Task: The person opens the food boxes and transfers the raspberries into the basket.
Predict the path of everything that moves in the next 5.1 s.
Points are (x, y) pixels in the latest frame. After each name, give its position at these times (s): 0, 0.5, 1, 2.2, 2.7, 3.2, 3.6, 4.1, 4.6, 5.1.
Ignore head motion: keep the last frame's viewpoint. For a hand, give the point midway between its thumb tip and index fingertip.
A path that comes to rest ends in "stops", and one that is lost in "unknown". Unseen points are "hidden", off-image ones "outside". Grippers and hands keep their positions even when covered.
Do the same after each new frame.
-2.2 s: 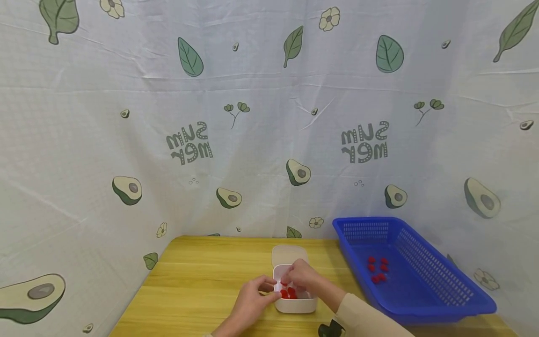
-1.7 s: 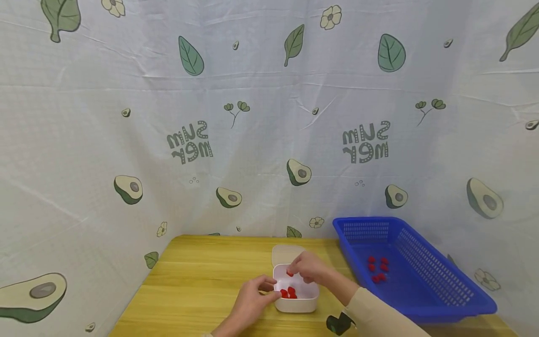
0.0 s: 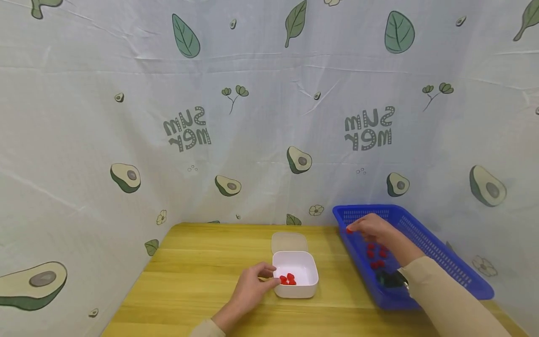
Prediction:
red raspberry: (349, 231) (363, 234) (370, 239) (382, 247) hidden hidden hidden hidden hidden hidden
right hand: (359, 233) (378, 236) (387, 239) (398, 244) (377, 232) (341, 233) (322, 240) (308, 253) (299, 264) (291, 270)

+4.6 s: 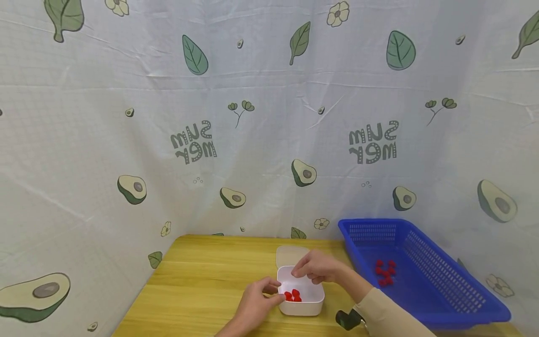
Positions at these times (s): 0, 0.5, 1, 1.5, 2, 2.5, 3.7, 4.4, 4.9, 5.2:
red raspberry: (288, 295) (288, 295) (288, 295) (289, 296) (289, 297) (288, 297) (292, 275) (310, 254) (333, 242) (347, 240)
right hand: (303, 278) (296, 285) (294, 293) (294, 296) (295, 297) (294, 296) (297, 275) (317, 255) (340, 243) (356, 242)

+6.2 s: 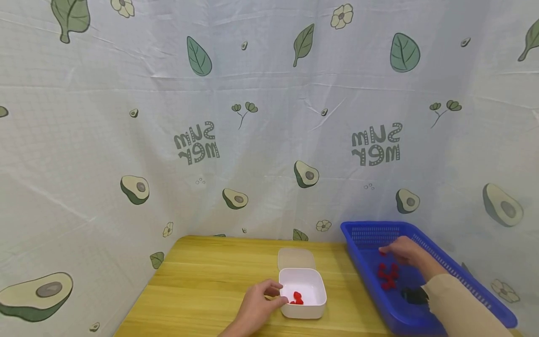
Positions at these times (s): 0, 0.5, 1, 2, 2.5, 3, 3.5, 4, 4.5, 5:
red raspberry: (382, 254) (390, 259) (391, 263) hidden hidden hidden hidden hidden hidden hidden
right hand: (400, 253) (407, 258) (409, 260) (365, 249) (337, 253) (321, 269) (312, 288) (310, 301) stops

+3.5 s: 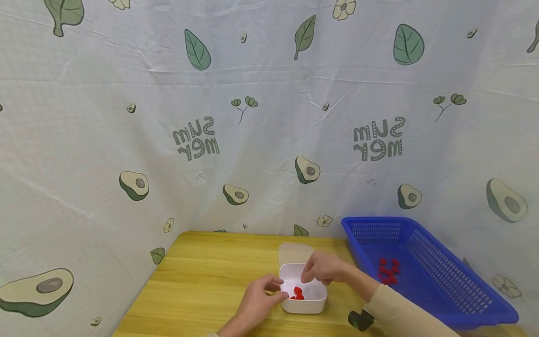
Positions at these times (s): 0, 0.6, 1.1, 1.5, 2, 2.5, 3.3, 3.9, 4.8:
right hand: (312, 284) (311, 297) (315, 299) (312, 298) (306, 295) (308, 297) (303, 295) (302, 298) (299, 297)

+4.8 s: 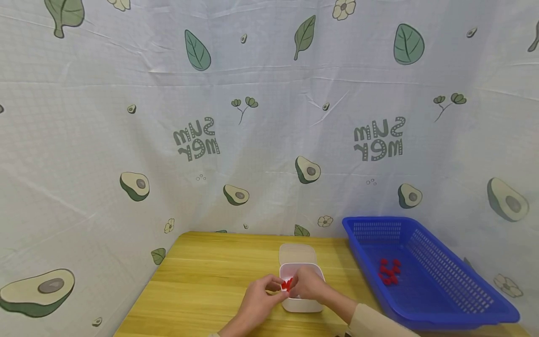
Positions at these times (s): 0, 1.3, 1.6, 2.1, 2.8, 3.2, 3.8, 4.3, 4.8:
red raspberry: hidden (286, 283) (290, 277) (298, 262) (319, 243) (333, 235) (358, 232) (371, 238) (376, 248)
right hand: (300, 298) (299, 289) (301, 281) (310, 266) (330, 247) (344, 240) (369, 236) (385, 242) (394, 254)

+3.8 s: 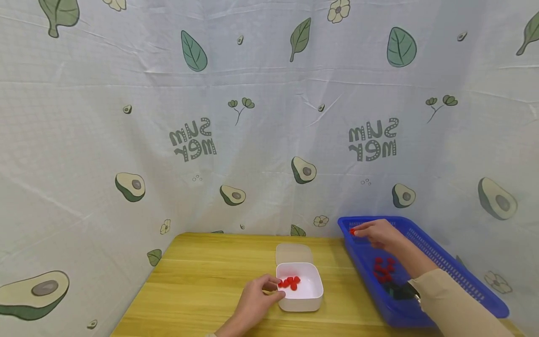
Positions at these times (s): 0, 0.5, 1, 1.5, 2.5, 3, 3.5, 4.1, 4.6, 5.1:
red raspberry: (353, 231) (366, 237) (371, 247) (374, 253) hidden hidden hidden hidden hidden hidden
right hand: (364, 236) (380, 241) (389, 252) (392, 258) (378, 246) (358, 238) (340, 243) (323, 259) (309, 267) (299, 274)

